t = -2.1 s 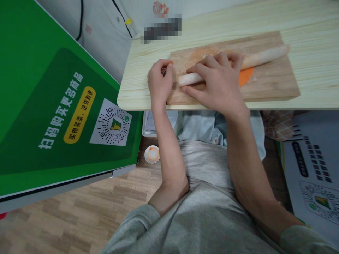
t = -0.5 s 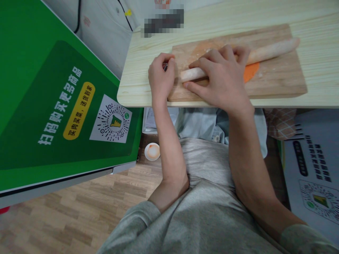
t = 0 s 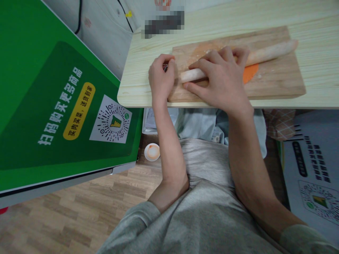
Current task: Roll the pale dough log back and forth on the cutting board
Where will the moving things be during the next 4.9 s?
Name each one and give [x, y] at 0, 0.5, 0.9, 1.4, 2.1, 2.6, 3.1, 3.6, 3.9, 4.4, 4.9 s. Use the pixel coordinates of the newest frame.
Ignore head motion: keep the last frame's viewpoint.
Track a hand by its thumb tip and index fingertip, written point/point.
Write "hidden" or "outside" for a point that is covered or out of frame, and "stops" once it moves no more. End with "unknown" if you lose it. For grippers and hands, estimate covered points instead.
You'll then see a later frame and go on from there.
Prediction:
right hand: [183, 79]/[182, 70] [184, 80]/[185, 70] [182, 77]/[188, 72] [186, 82]/[190, 72] stops

